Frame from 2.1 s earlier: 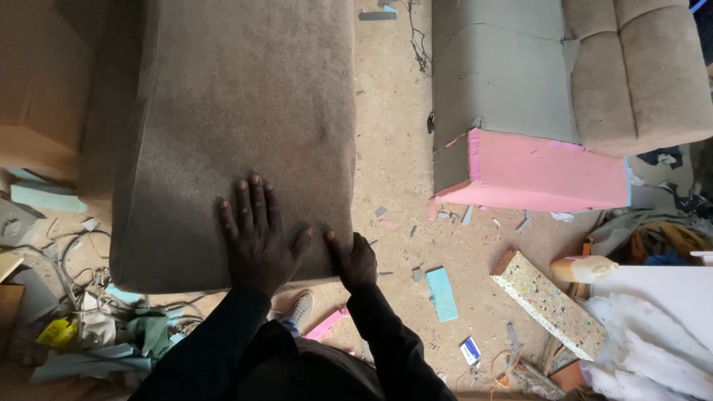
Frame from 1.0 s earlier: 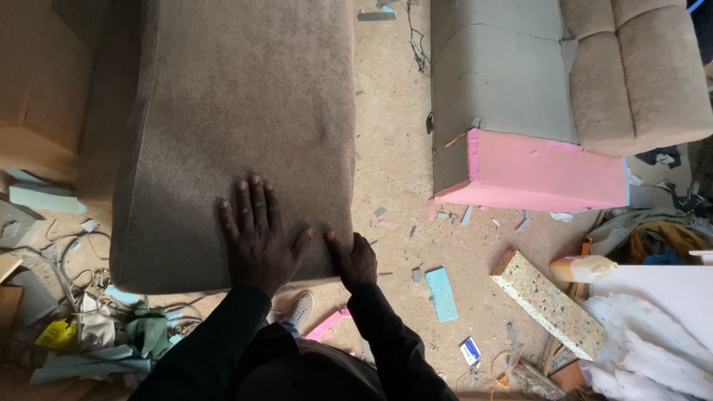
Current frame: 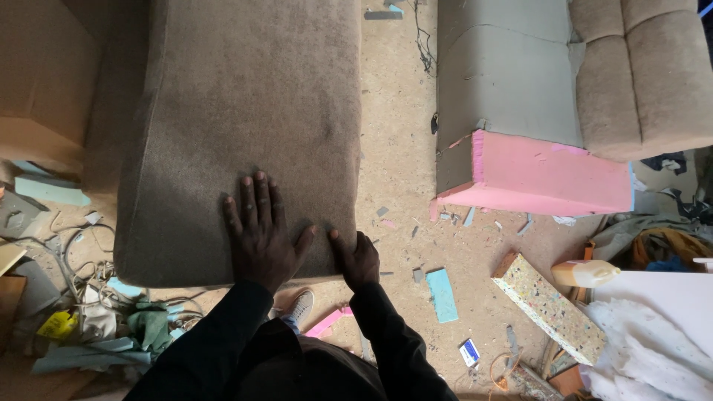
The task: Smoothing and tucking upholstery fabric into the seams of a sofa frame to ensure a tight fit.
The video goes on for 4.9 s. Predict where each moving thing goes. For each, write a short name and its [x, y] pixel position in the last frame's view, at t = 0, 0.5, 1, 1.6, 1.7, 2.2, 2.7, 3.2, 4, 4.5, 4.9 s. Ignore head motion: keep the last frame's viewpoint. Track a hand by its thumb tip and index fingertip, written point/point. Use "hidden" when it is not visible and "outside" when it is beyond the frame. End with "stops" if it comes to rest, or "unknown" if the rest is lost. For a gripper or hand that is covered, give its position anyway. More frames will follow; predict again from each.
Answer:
brown upholstery fabric cover: [257, 75] [255, 73] [256, 74] [257, 73] [256, 72] [257, 69] [257, 71] [255, 71] [254, 70] [250, 72] [245, 63]
left hand: [314, 224]/[275, 185] [314, 225]/[275, 183] [316, 225]/[275, 183] [319, 225]/[275, 183] [319, 226]/[275, 183] [319, 226]/[275, 182] [318, 225]/[275, 182] [318, 225]/[275, 182] [316, 225]/[274, 183] [314, 226]/[271, 184] [299, 222]/[267, 185]
right hand: [331, 231]/[345, 242] [332, 232]/[345, 242] [330, 229]/[343, 243] [331, 230]/[344, 245] [334, 233]/[346, 244] [332, 233]/[344, 244] [331, 231]/[344, 244] [330, 230]/[342, 246] [330, 229]/[342, 243] [356, 226]/[361, 233] [282, 230]/[306, 195]

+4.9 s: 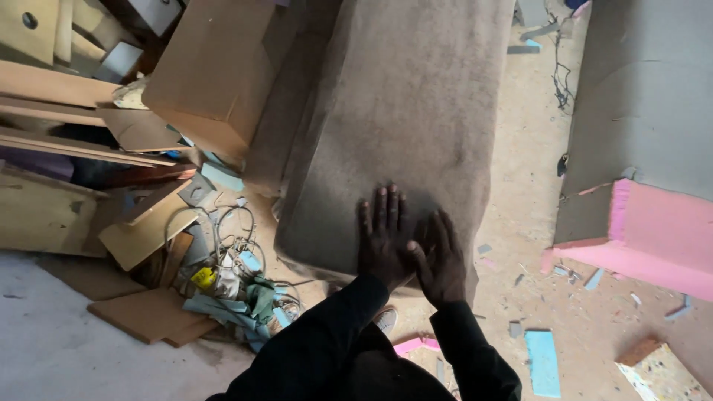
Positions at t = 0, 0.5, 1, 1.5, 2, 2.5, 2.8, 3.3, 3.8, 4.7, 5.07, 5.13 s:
brown upholstery fabric cover: [410, 94] [409, 91] [409, 66] [397, 64] [388, 59] [398, 78] [396, 69] [383, 84] [388, 90] [395, 112] [400, 114] [406, 114]
left hand: [426, 236]/[404, 198] [423, 240]/[401, 194] [343, 201]/[339, 174] [327, 181]/[333, 170] [323, 178]/[329, 172] [318, 177]/[303, 138] [315, 173]/[307, 138] [316, 137]/[321, 112] [315, 190]/[320, 170] [304, 244]/[319, 218] [307, 247]/[320, 216] [311, 250]/[319, 215]
right hand: [409, 240]/[434, 213] [424, 246]/[432, 220] [411, 245]/[429, 218] [402, 243]/[430, 218] [486, 277]/[502, 283] [423, 283]/[447, 286] [420, 282]/[462, 296] [395, 286]/[429, 275] [393, 283]/[430, 272] [464, 287]/[469, 294] [490, 266]/[483, 284] [489, 262]/[480, 283]

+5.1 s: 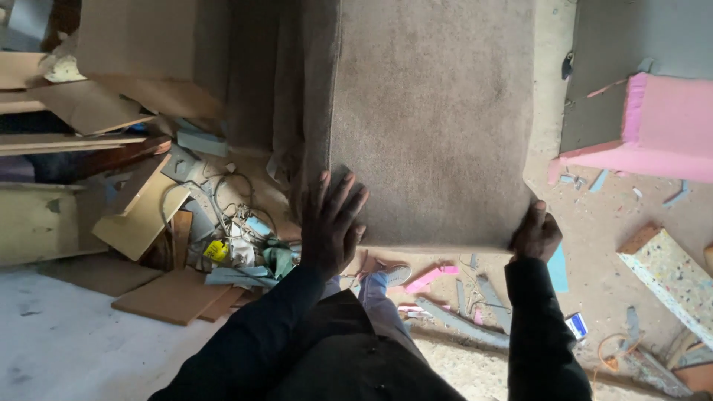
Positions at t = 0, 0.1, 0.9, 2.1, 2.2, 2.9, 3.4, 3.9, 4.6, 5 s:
brown upholstery fabric cover: [432, 42] [439, 41] outside outside outside outside outside outside outside outside
left hand: [364, 228]/[370, 190] [369, 232]/[369, 190] [469, 142]/[425, 82] [393, 21]/outside [381, 10]/outside [383, 4]/outside outside outside outside outside
right hand: [539, 200]/[528, 217] [538, 195]/[525, 216] [524, 204]/[509, 229] [459, 88]/[498, 44] [426, 43]/outside outside outside outside outside outside

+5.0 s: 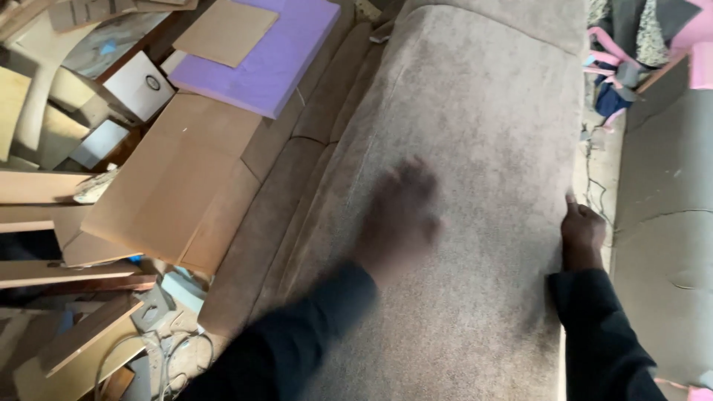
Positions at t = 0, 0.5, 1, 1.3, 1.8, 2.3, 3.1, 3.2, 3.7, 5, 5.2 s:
brown upholstery fabric cover: [446, 262] [449, 244] [454, 260] [443, 262] [435, 264] [439, 274] [434, 291] [443, 289] [427, 296] [411, 352] [421, 341]
left hand: [438, 217]/[436, 172] [384, 139]/[379, 107] [508, 249]/[513, 211] [505, 252]/[510, 210] [395, 197]/[382, 159] [574, 333]/[573, 269] [325, 276]/[321, 234] [354, 304]/[348, 257] outside outside outside
right hand: [568, 190]/[566, 218] [568, 190]/[571, 222] [562, 276]/[548, 260] [568, 333]/[552, 352] [543, 328]/[530, 333] outside/[558, 382] outside outside outside/[545, 400] outside outside

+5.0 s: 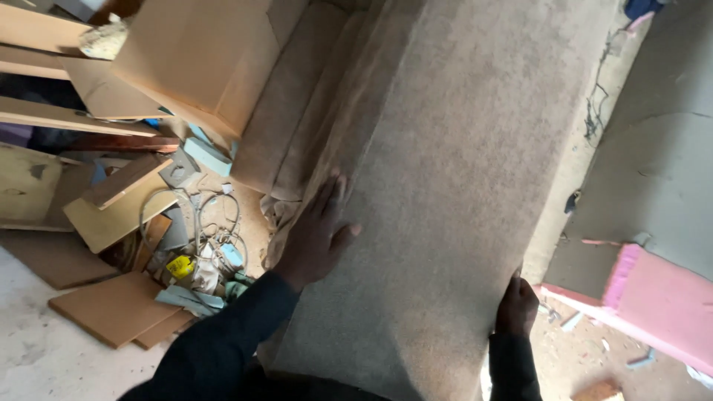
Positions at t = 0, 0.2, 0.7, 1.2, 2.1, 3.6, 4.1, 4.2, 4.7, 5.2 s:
brown upholstery fabric cover: [459, 136] [465, 134] [451, 140] [457, 141] [468, 135] [465, 76] [503, 56] [516, 46] [522, 22] [523, 35]
left hand: [358, 227]/[342, 177] [317, 234]/[313, 203] [334, 231]/[326, 194] [375, 191]/[360, 148] [482, 298]/[497, 257] [488, 162]/[455, 168] outside outside outside outside
right hand: [518, 270]/[513, 300] [517, 275]/[516, 296] [504, 283]/[513, 298] [518, 266]/[511, 280] [539, 238]/[526, 244] [616, 49]/[618, 48] outside outside outside outside

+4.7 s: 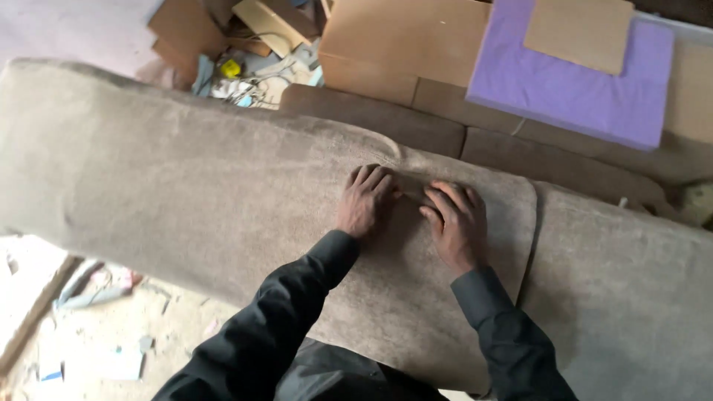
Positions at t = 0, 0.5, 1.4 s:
brown upholstery fabric cover: [284, 212] [271, 215] [237, 150]
left hand: [405, 195]/[394, 187] [404, 195]/[393, 188] [378, 141]/[363, 135]
right hand: [421, 211]/[426, 194] [437, 125]/[439, 100] [374, 68]/[354, 69]

